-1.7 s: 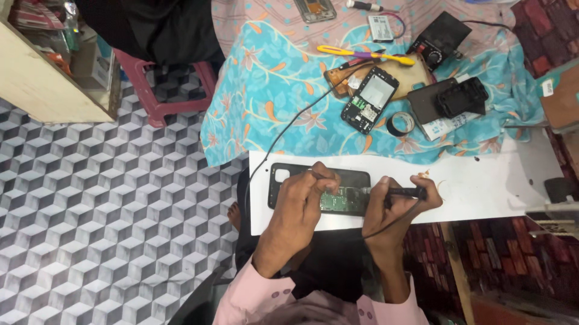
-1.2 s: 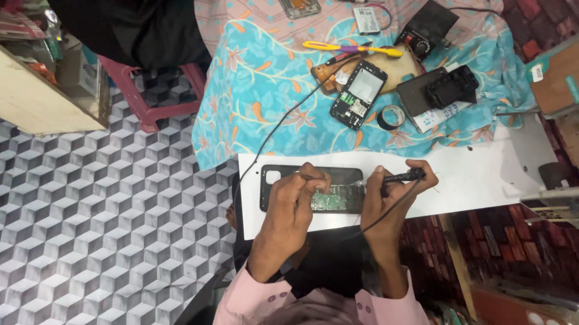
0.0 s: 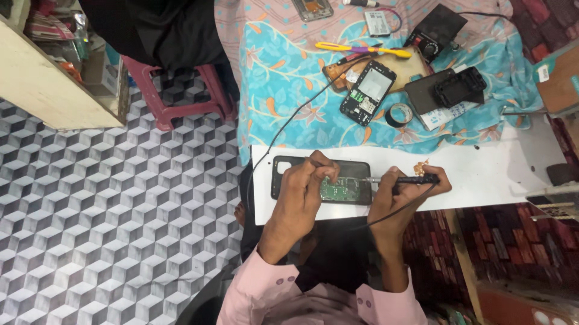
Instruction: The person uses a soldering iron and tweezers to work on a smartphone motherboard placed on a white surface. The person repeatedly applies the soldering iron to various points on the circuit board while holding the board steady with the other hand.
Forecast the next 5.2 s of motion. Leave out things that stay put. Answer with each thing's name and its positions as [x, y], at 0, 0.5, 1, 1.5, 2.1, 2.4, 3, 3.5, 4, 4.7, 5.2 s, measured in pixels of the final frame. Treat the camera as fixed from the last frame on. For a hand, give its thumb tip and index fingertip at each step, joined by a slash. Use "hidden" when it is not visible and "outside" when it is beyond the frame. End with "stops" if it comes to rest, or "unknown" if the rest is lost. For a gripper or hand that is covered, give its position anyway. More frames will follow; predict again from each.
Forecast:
black soldering iron: [405, 180] [400, 185] [406, 183] [396, 191] [393, 200] [389, 198] [390, 208] [402, 195] [404, 179] [405, 171] [404, 171]
right hand: [394, 168]/[414, 169] [389, 174]/[416, 169] [391, 174]/[417, 164] [385, 182]/[403, 181] [384, 188]/[402, 189] [382, 188]/[409, 189] [386, 192]/[401, 201] [393, 183]/[418, 182] [390, 171]/[417, 161] [394, 163]/[419, 148] [391, 161]/[419, 147]

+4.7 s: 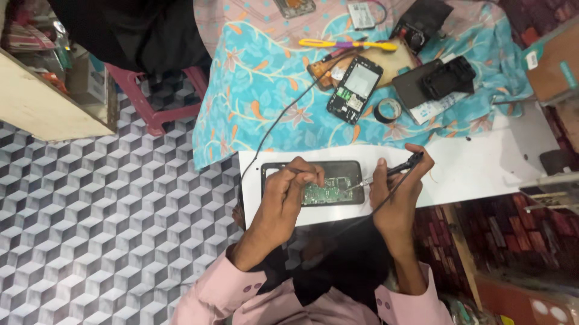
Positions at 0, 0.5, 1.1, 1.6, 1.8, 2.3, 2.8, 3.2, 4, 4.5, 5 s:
black soldering iron: [393, 171] [391, 170] [389, 159] [392, 162] [391, 161] [408, 163] [396, 164] stops
right hand: [380, 162]/[405, 146] [377, 161]/[405, 145] [376, 152]/[399, 131] [377, 154]/[403, 137] [375, 155]/[401, 135] [394, 155]/[419, 141] [381, 160]/[408, 147] [378, 157]/[405, 140] [377, 159]/[406, 143] [381, 157]/[407, 142] [376, 155]/[393, 154]

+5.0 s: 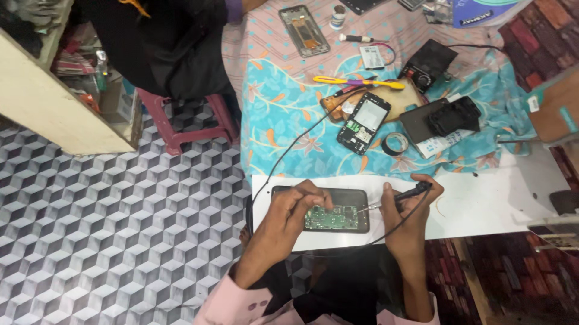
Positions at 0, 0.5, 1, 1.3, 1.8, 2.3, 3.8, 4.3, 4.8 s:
black soldering iron: [400, 196] [401, 199] [396, 199] [395, 200] [396, 209] [395, 208] [401, 209] [396, 212] [402, 211]
thin metal tweezers: [308, 193] [302, 196] [296, 196] [296, 198] [298, 199] [300, 203] [302, 197] stops
right hand: [381, 185]/[397, 185] [383, 189]/[410, 177] [382, 189]/[408, 179] [380, 190]/[407, 178] [389, 200]/[411, 193] [382, 197]/[410, 190] [387, 200]/[421, 194] [383, 204]/[395, 210] [390, 202]/[428, 196]

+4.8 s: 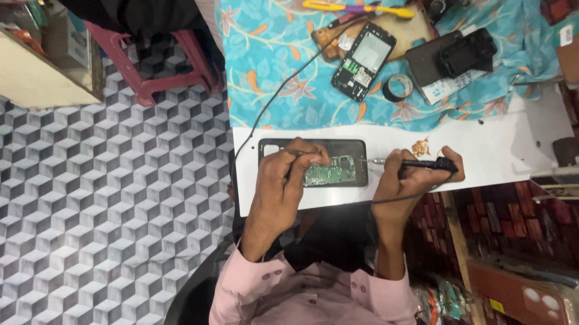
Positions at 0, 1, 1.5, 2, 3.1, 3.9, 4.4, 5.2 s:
black soldering iron: [413, 163] [410, 162] [413, 166] [409, 163] [416, 159] [401, 169] [410, 168] [407, 163]
right hand: [400, 153]/[443, 146] [396, 149]/[436, 147] [399, 158]/[439, 150] [394, 151]/[430, 152] [399, 152]/[439, 148] [381, 159]/[415, 155] [394, 156]/[426, 149] [392, 153]/[418, 147]

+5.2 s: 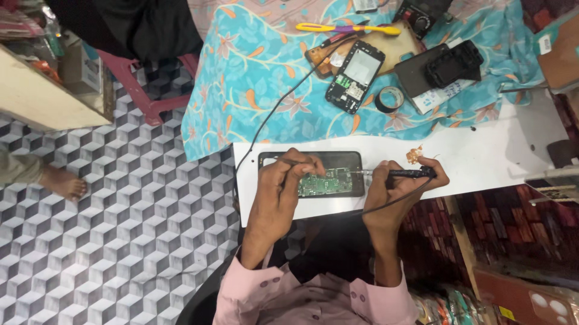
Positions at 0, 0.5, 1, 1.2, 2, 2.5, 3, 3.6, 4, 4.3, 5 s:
right hand: [383, 164]/[408, 157] [386, 166]/[418, 160] [383, 168]/[412, 163] [382, 168]/[407, 166] [379, 170]/[410, 173] [386, 174]/[439, 178] [382, 172]/[413, 168] [383, 171]/[399, 175] [381, 171]/[405, 169] [381, 174]/[406, 170] [382, 171]/[410, 167]

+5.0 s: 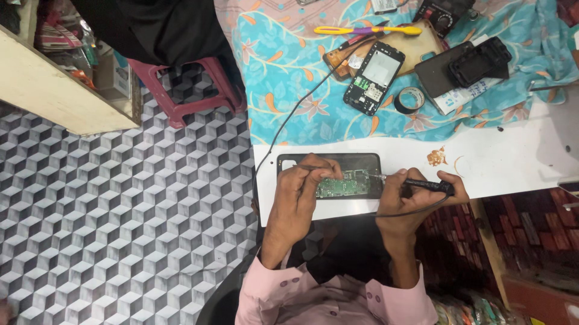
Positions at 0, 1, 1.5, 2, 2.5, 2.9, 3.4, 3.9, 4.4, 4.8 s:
black soldering iron: [416, 182] [416, 184] [421, 182] [421, 181] [422, 178] [420, 175] [423, 177] [419, 174] [419, 176] [432, 175]
left hand: [325, 166]/[332, 176] [327, 164]/[335, 175] [328, 166]/[339, 174] [328, 166]/[339, 174] [327, 162]/[338, 171] [326, 160]/[335, 165] [329, 164]/[338, 171] [327, 161]/[336, 170] [327, 166]/[336, 173] [325, 167]/[335, 174]
right hand: [401, 171]/[432, 168] [400, 176]/[418, 177] [407, 178]/[430, 170] [404, 174]/[417, 177] [408, 165]/[443, 165] [405, 167]/[439, 161] [408, 166]/[434, 169] [406, 167]/[423, 174] [406, 168]/[406, 180] [416, 168]/[451, 160]

